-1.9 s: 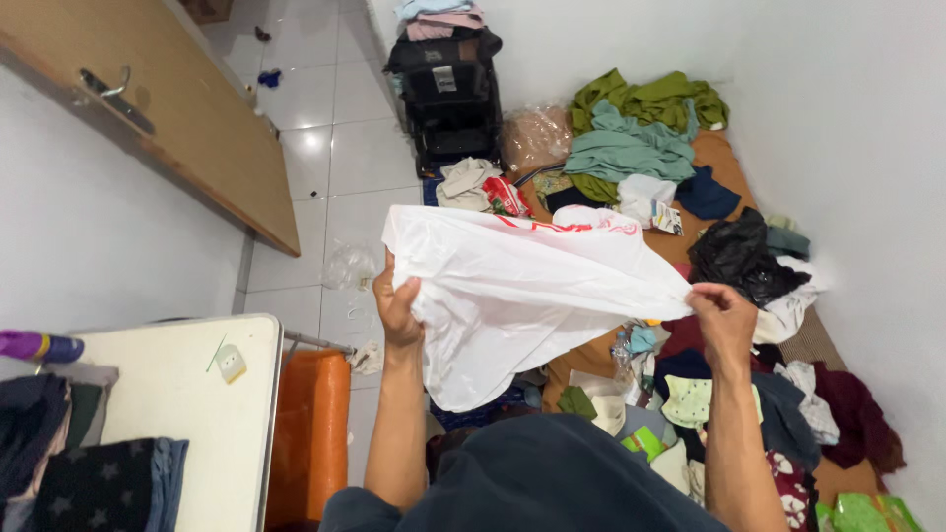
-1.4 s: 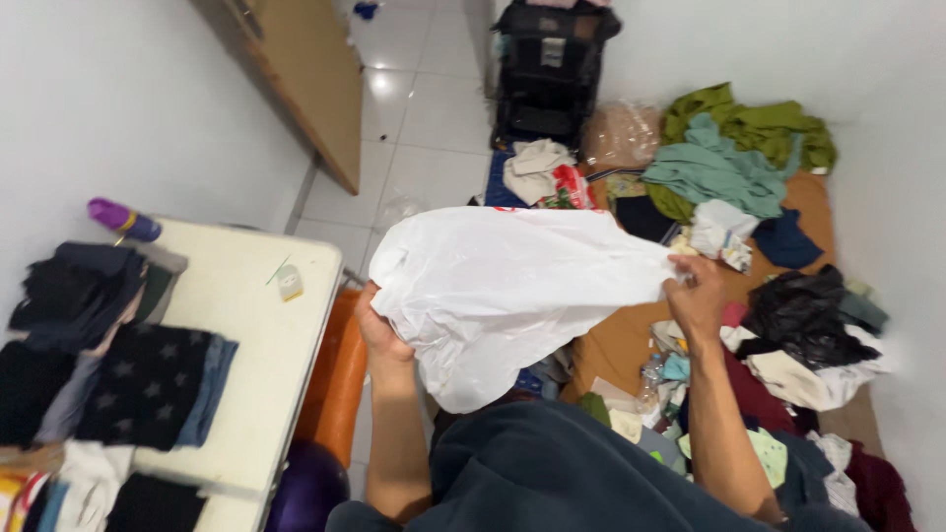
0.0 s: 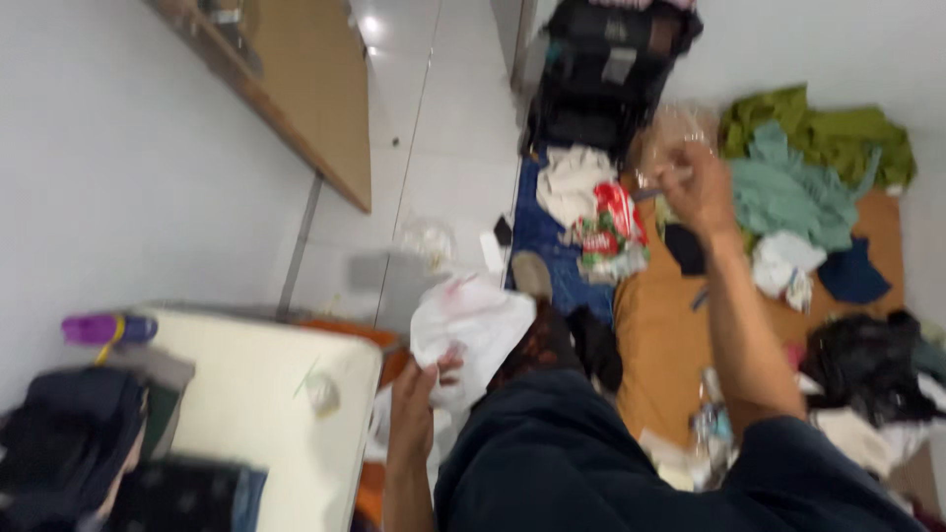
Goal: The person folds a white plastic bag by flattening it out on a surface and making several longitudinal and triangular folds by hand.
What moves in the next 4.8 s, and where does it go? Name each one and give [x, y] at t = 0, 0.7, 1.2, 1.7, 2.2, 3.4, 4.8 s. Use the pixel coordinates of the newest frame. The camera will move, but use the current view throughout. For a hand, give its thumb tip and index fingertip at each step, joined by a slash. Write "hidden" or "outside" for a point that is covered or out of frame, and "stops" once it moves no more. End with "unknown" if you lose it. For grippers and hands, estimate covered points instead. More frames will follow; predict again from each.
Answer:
white plastic bag with red logo: [466, 332] [436, 246] [439, 236] [442, 241] [418, 219] [399, 500] outside
left hand: [430, 366]/[445, 354] [428, 287]/[432, 279] [432, 290]/[437, 282] [442, 279]/[445, 271] [416, 264]/[415, 261] outside outside
right hand: [663, 163]/[673, 145] outside outside outside [481, 165]/[478, 145] [373, 371]/[366, 349] [401, 455]/[393, 459]

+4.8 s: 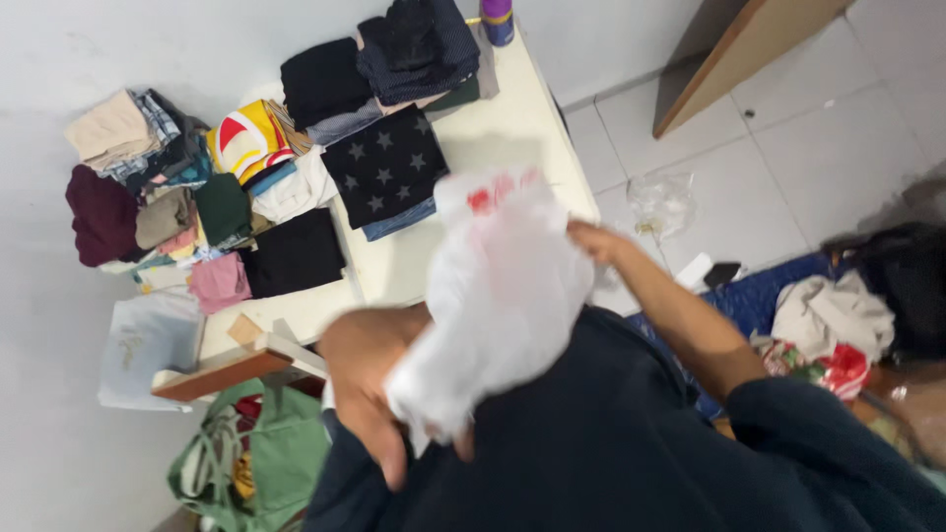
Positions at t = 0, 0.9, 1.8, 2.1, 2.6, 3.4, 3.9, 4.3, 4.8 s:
white plastic bag with red logo: [503, 296] [543, 60] [525, 118] [514, 110] [499, 120] [568, 50] outside [441, 11] [460, 90]
left hand: [383, 470]/[438, 439] [246, 32]/[241, 31] [586, 176]/[582, 188] [552, 137]/[564, 143] [474, 150]/[497, 150] outside outside [483, 73]/[447, 27] [333, 52]/[330, 40]
right hand: [561, 229]/[549, 225] [808, 191]/[796, 197] [557, 205]/[570, 201] [547, 195]/[554, 198] [666, 114]/[662, 101] [945, 17]/[894, 50] [593, 99]/[628, 49] [535, 61]/[521, 19] [528, 69]/[526, 31]

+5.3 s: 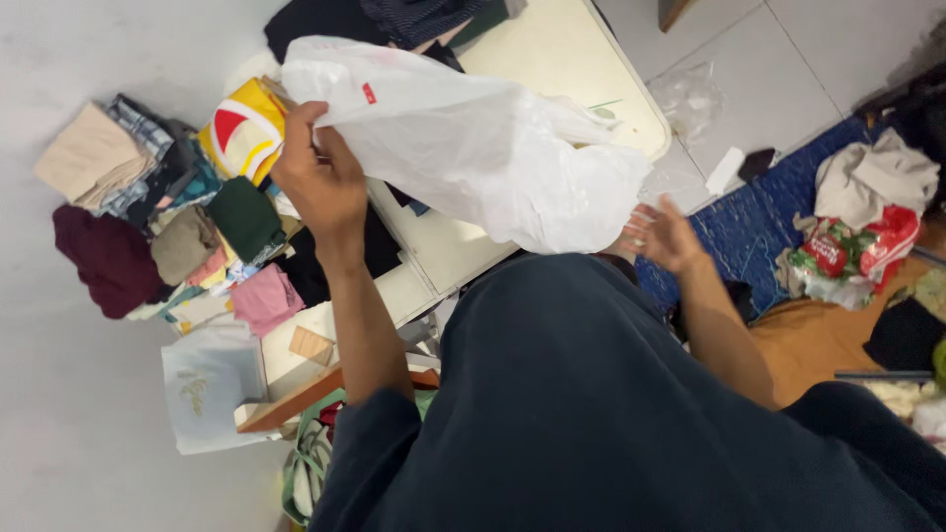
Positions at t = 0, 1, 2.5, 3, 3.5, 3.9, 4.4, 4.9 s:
white plastic bag with red logo: [473, 148] [554, 141] outside [449, 12] [459, 24] [488, 121] [483, 159] [486, 163]
left hand: [320, 128]/[323, 108] [293, 159]/[292, 146] unknown
right hand: [661, 194]/[631, 205] [829, 121]/[820, 98] [557, 47]/[571, 44] [592, 116]/[598, 125] [811, 61]/[800, 76] [676, 186]/[670, 179] [638, 230]/[627, 217] [662, 197]/[656, 191]

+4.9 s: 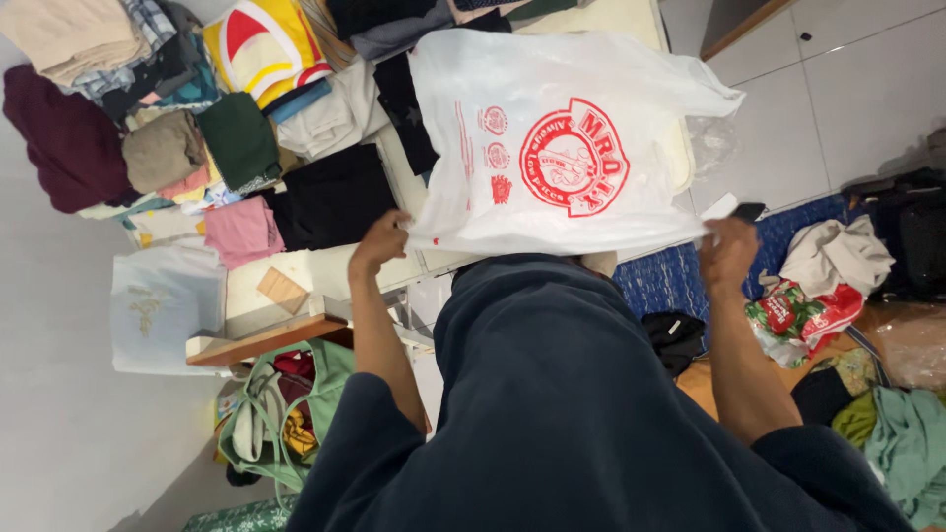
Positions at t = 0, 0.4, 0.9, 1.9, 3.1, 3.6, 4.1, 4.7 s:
white plastic bag with red logo: [547, 145] [597, 164] [539, 153] [503, 136] [512, 135] [511, 143] [496, 141] [466, 147]
left hand: [403, 233]/[411, 218] [356, 230]/[366, 201] [214, 94]/[223, 115] [400, 246]/[371, 218] [399, 138]/[386, 125] [373, 138]/[371, 119] [301, 173]/[306, 156] [328, 182]/[337, 164]
right hand: [711, 233]/[708, 225] outside/[939, 165] [924, 51]/[923, 39] [680, 221]/[678, 222] [586, 234]/[574, 235] [626, 246]/[650, 226] [676, 217]/[685, 211] [505, 231]/[513, 185]

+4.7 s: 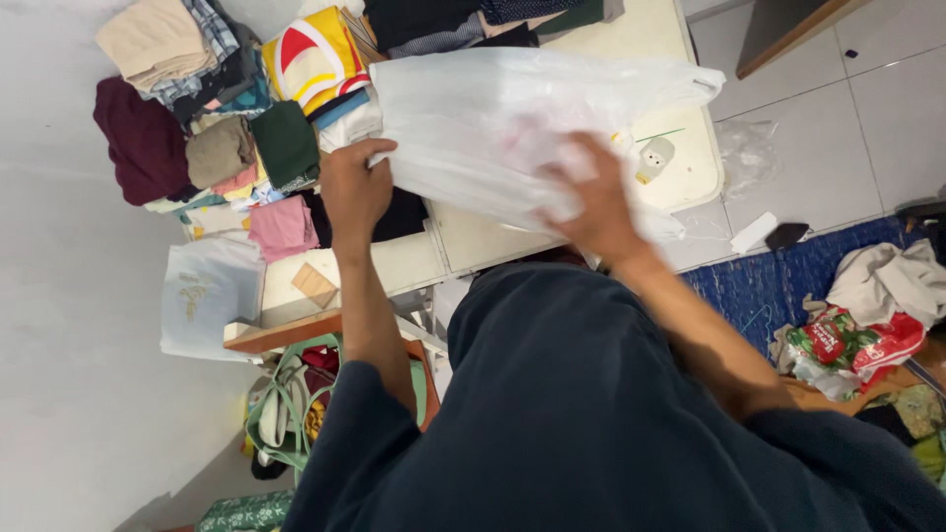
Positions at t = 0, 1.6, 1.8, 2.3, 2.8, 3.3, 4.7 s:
white plastic bag with red logo: [510, 130] [456, 96] [435, 105] [460, 111] outside [554, 74] [535, 147]
left hand: [379, 160]/[389, 143] [279, 79]/[289, 60] [236, 95]/[250, 69] [210, 70]/[232, 62] unknown
right hand: [543, 214]/[553, 168] [527, 202]/[521, 185] [563, 212]/[553, 194] [744, 152]/[733, 136] outside [826, 140]/[849, 143] [550, 225]/[542, 236]

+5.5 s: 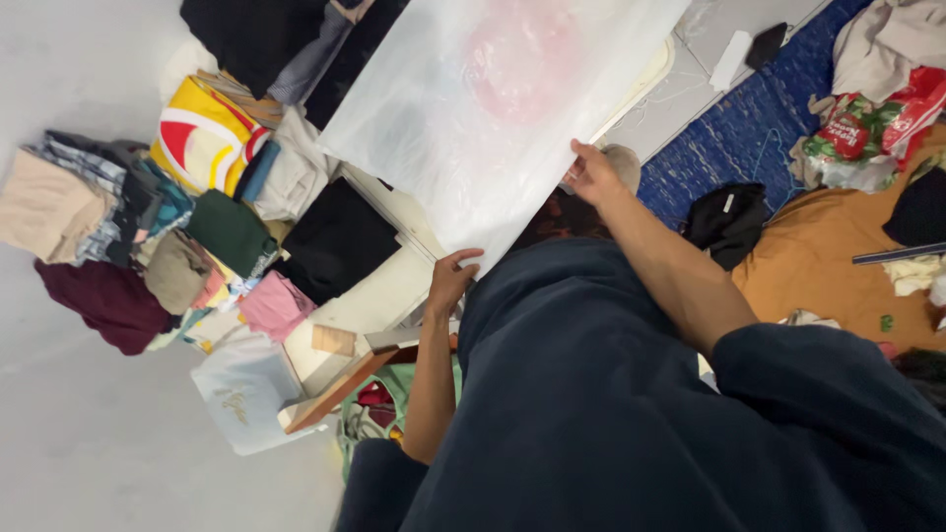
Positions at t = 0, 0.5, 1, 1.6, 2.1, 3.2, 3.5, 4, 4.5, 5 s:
white plastic bag with red logo: [495, 96] [492, 107] [480, 131] [509, 137] [543, 130] [552, 116] [538, 134] [528, 155] [542, 95] [527, 78]
left hand: [478, 269]/[482, 252] [470, 274]/[475, 258] [437, 293]/[442, 277] [477, 259]/[460, 247] [628, 111]/[606, 80] [515, 244]/[511, 233] [487, 274]/[480, 270] [476, 299]/[469, 303] [462, 218]/[457, 220] [422, 147]/[422, 151]
right hand: [573, 140]/[569, 140] [606, 103]/[596, 101] [634, 60]/[626, 61] [667, 83]/[661, 83] [664, 119]/[660, 118] [674, 91]/[668, 90] [677, 95]/[674, 95] [668, 95]/[665, 96] outside outside

